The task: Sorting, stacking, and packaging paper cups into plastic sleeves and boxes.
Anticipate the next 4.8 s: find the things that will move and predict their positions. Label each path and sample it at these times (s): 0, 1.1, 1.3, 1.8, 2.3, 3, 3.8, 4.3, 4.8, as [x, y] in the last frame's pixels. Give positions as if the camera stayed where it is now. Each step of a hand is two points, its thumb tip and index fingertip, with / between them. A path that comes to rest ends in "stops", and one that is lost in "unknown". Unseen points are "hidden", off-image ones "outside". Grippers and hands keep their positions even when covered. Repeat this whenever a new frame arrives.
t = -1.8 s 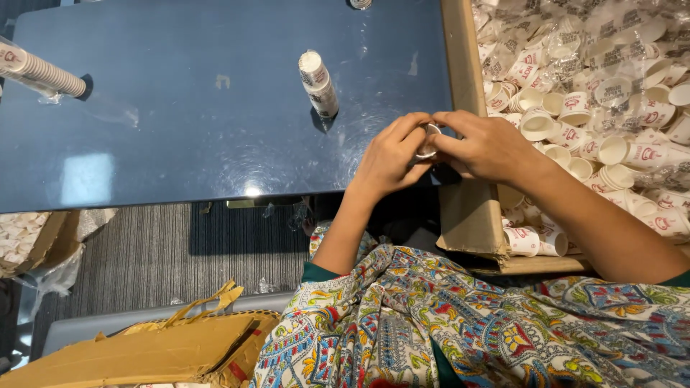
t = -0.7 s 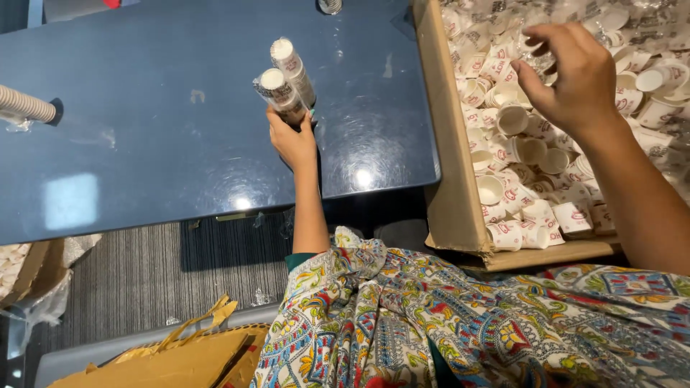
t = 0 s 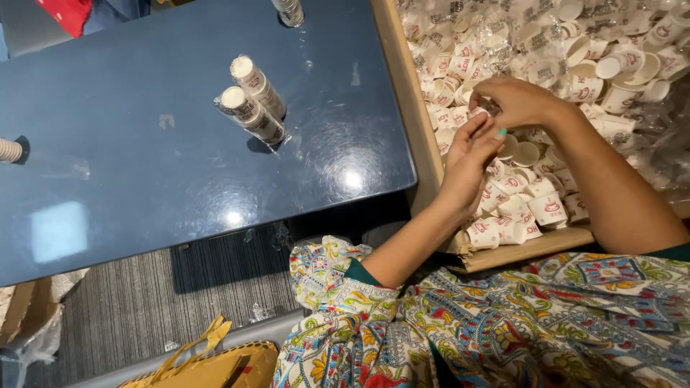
unwrapped stack of paper cups: [481, 114] [506, 91] [479, 117] [471, 134] [468, 132] [476, 130] [470, 131] [471, 139] [477, 142]
white paper cup with red print: hidden hidden hidden hidden hidden hidden [500, 88] [471, 129] hidden
left hand: [498, 135]/[482, 110] [483, 146]/[452, 113] [473, 145]/[462, 119] [453, 140]/[457, 119] [452, 138]/[456, 120] [461, 137]/[461, 118] [455, 140]/[457, 118] [456, 140]/[459, 116] [463, 143]/[467, 123]
right hand: [485, 133]/[477, 98] [498, 100]/[508, 58] [490, 117]/[488, 82] [491, 69]/[486, 76] [482, 102]/[494, 79] [507, 101]/[507, 76] [504, 95]/[512, 74] [477, 132]/[472, 120] [481, 128]/[475, 117]

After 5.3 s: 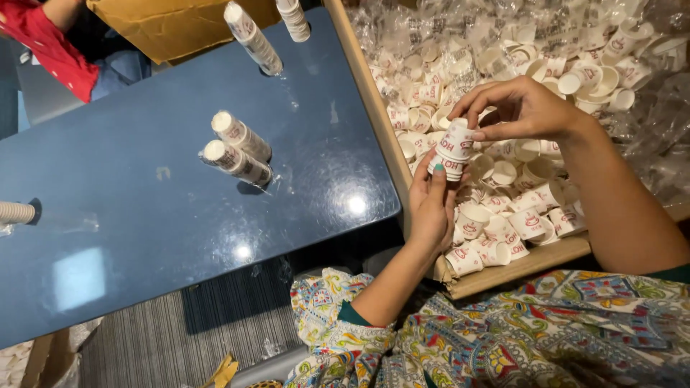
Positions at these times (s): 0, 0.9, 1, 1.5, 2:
left hand: [438, 168]/[438, 148] [443, 166]/[442, 150] [443, 166]/[443, 149] [453, 165]/[468, 159] [457, 171]/[465, 164]
right hand: [478, 139]/[471, 130] [467, 132]/[484, 126] [475, 137]/[479, 131] [474, 177]/[470, 165] [491, 213]/[494, 195]

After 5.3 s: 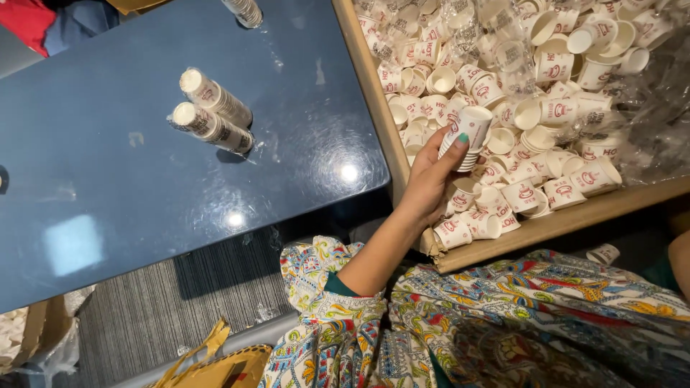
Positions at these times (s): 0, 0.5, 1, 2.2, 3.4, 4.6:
unwrapped stack of paper cups: [466, 138] [468, 138] [469, 138] [446, 138] [478, 154] [492, 161]
left hand: [460, 141]/[468, 125] [463, 141]/[472, 125] [464, 141]/[473, 125] [437, 140]/[437, 129] [478, 149]/[481, 144] [493, 165]/[487, 146]

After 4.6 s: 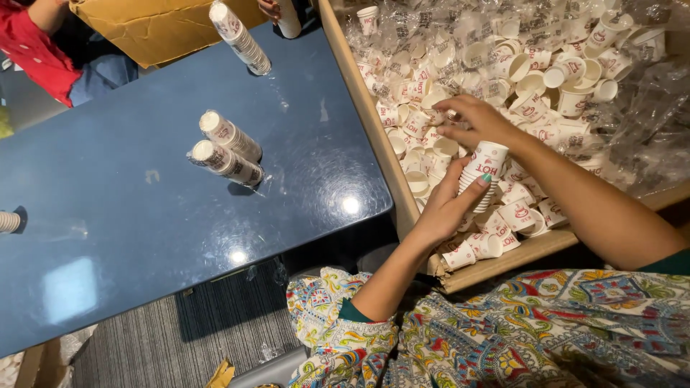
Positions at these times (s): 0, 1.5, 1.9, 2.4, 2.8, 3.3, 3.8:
left hand: [482, 179]/[476, 162] [477, 179]/[466, 162] [475, 177]/[468, 162] [472, 174]/[456, 149] [473, 173]/[461, 148] [475, 172]/[467, 151] [482, 178]/[470, 156]
right hand: [438, 129]/[433, 108] [498, 139]/[484, 129] [498, 141]/[501, 131] [504, 135]/[496, 135] [514, 123]/[522, 96] [514, 147]/[491, 97] [508, 158]/[482, 133]

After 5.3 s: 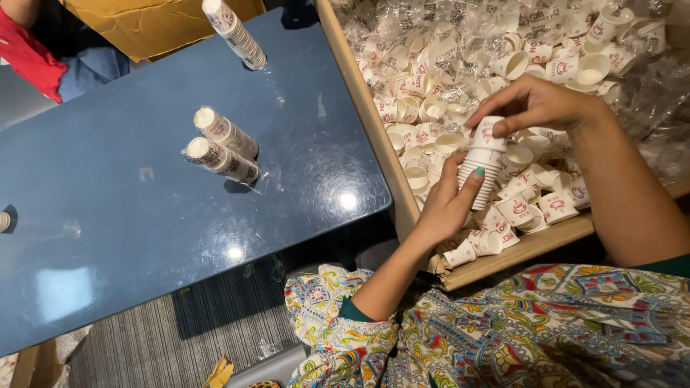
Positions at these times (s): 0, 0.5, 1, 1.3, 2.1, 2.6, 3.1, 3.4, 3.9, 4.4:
unwrapped stack of paper cups: [479, 176] [473, 161] [473, 161] [477, 160] [470, 156] [459, 149] stops
white paper cup with red print: hidden hidden [481, 107] [483, 88] [476, 126] hidden hidden hidden hidden hidden
left hand: [478, 172]/[469, 153] [471, 166]/[462, 143] [470, 165]/[461, 143] [474, 166]/[464, 143] [465, 162]/[444, 131] [461, 162]/[445, 131] [461, 165]/[444, 134] [462, 166]/[446, 135] [463, 166]/[447, 135] [461, 160]/[442, 130]
right hand: [496, 129]/[474, 117] [475, 135]/[470, 122] [473, 103]/[466, 99] [504, 66]/[492, 69] [497, 105]/[496, 110] [467, 156]/[461, 137] [457, 149]/[462, 130] [462, 159]/[456, 142] [466, 132]/[472, 124] [497, 111]/[496, 108]

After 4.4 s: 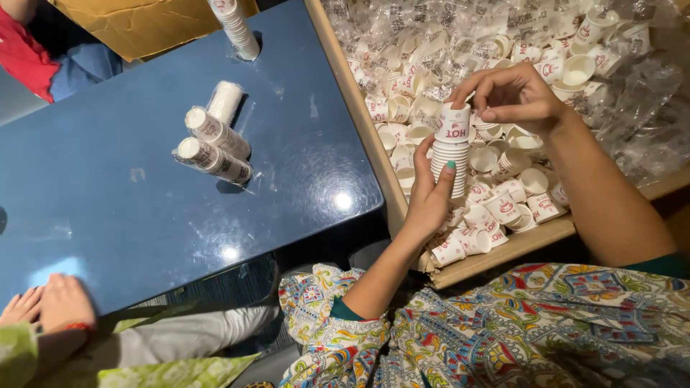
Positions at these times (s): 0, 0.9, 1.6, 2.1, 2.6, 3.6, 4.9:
unwrapped stack of paper cups: [451, 156] [457, 155] [456, 150] [458, 155] [458, 149] [470, 156] [468, 148]
white paper cup with red print: hidden [466, 95] [462, 121] [462, 127] hidden hidden hidden
white paper cup with red print: hidden hidden [482, 73] [468, 93] [463, 113] hidden hidden
left hand: [452, 163]/[433, 133] [457, 166]/[444, 131] [456, 165]/[441, 126] [459, 169]/[441, 129] [459, 167]/[437, 125] [468, 176]/[455, 133] [464, 172]/[449, 131]
right hand: [486, 115]/[485, 113] [486, 102]/[486, 98] [472, 116]/[489, 77] [485, 89]/[473, 76] [471, 86]/[468, 82] [500, 117]/[478, 100] [489, 90]/[497, 87]

